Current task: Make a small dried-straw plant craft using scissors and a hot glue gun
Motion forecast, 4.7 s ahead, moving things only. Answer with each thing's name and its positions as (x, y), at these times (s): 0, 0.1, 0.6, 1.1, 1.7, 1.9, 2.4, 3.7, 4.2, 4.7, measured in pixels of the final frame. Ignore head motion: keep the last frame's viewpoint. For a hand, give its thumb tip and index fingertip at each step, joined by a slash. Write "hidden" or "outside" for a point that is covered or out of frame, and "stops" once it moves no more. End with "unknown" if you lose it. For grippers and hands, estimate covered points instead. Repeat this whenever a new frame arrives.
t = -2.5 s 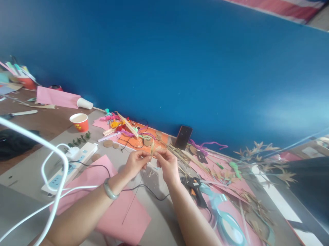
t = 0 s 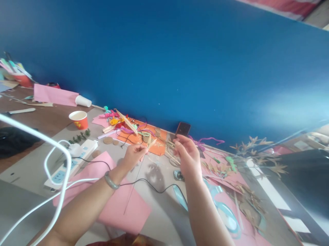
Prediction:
dried-straw sprig on thin wire stem: (147, 150) (146, 149) (144, 145) (145, 147) (149, 150) (151, 151) (155, 158) stops
black hot glue gun: (181, 176) (181, 176) (191, 179) (203, 176) (196, 169) (184, 169) (175, 164) hidden hidden (172, 168)
left hand: (147, 149)/(147, 153) (147, 148)/(146, 153) (144, 146)/(144, 149) (145, 148)/(145, 151) (149, 151)/(148, 153) (151, 152)/(150, 154) (155, 160)/(154, 161) stops
right hand: (176, 142)/(176, 137) (179, 147)/(178, 145) (192, 189)/(196, 190) (199, 184)/(204, 186) (190, 176)/(191, 178) (180, 176)/(181, 179) (173, 171)/(173, 173) unknown

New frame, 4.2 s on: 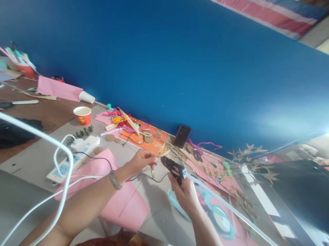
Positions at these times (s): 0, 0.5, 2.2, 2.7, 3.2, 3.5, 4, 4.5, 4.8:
dried-straw sprig on thin wire stem: (158, 156) (158, 156) (158, 157) (158, 157) (159, 157) (159, 158) (162, 163) stops
black hot glue gun: hidden (176, 169) (180, 168) (185, 168) (190, 168) (193, 168) (176, 162) (173, 162) (172, 161)
left hand: (158, 158)/(157, 162) (159, 158)/(157, 162) (159, 159)/(157, 163) (160, 159)/(157, 163) (160, 159)/(158, 163) (160, 159)/(158, 162) (161, 165)/(160, 168) stops

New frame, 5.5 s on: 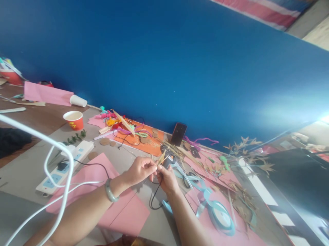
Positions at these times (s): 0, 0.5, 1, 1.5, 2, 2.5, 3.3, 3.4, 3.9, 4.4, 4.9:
dried-straw sprig on thin wire stem: (158, 163) (158, 163) (156, 160) (151, 154) (144, 149) (147, 151) (149, 152) stops
black hot glue gun: (168, 159) (167, 160) (173, 158) (185, 161) (191, 174) (190, 179) (186, 184) (186, 185) (189, 190) stops
left hand: (157, 167)/(156, 173) (157, 167)/(156, 172) (155, 163)/(154, 165) (150, 157)/(150, 159) (145, 148)/(143, 150) (148, 152)/(146, 154) (150, 154)/(148, 156) (150, 154)/(148, 156) (151, 154)/(148, 157) (147, 150)/(149, 157) (148, 151)/(149, 156)
right hand: (157, 165)/(158, 164) (157, 164)/(158, 163) (161, 161)/(161, 163) (172, 163)/(173, 164) (184, 181)/(186, 183) (187, 186)/(190, 189) (188, 192)/(194, 192) (186, 190)/(190, 188) (143, 169)/(143, 172) (148, 168)/(145, 171) (148, 170)/(146, 172)

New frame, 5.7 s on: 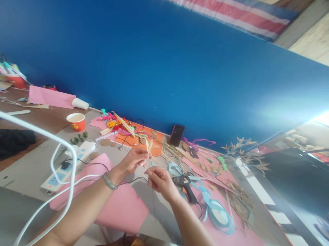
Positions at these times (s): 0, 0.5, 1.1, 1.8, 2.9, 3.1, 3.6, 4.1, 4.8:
small dried-straw leaf: hidden hidden hidden (158, 155) (156, 147) stops
right hand: (148, 170)/(145, 175) (148, 173)/(146, 175) (161, 164)/(159, 162) (159, 159)/(159, 161) (155, 150)/(156, 154) stops

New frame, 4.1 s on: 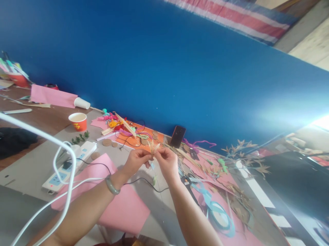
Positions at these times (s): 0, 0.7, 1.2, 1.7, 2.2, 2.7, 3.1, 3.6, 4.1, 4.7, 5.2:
black hot glue gun: (186, 182) (186, 182) (186, 182) (186, 182) (186, 182) (186, 182) (186, 182) (186, 186) (185, 187) (197, 184) (178, 150)
right hand: (156, 151)/(156, 155) (155, 150)/(155, 155) (154, 151)/(154, 155) (156, 156)/(156, 158) (154, 169)/(153, 173) (153, 167)/(154, 172) (158, 176)/(156, 173) (188, 193)/(189, 191) (188, 194)/(188, 195) (192, 188)/(192, 188) (162, 150)/(164, 150)

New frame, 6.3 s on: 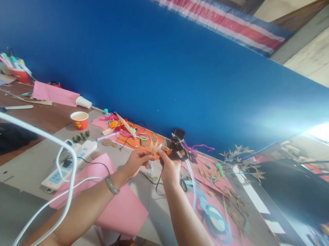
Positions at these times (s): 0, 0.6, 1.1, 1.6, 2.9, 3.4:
black hot glue gun: (177, 150) (176, 149) (176, 149) (177, 150) (168, 164) (168, 165)
right hand: (160, 149)/(162, 150) (159, 149)/(161, 149) (159, 149)/(160, 150) (160, 149)/(161, 151) (162, 170)/(166, 180) (163, 169)/(169, 184)

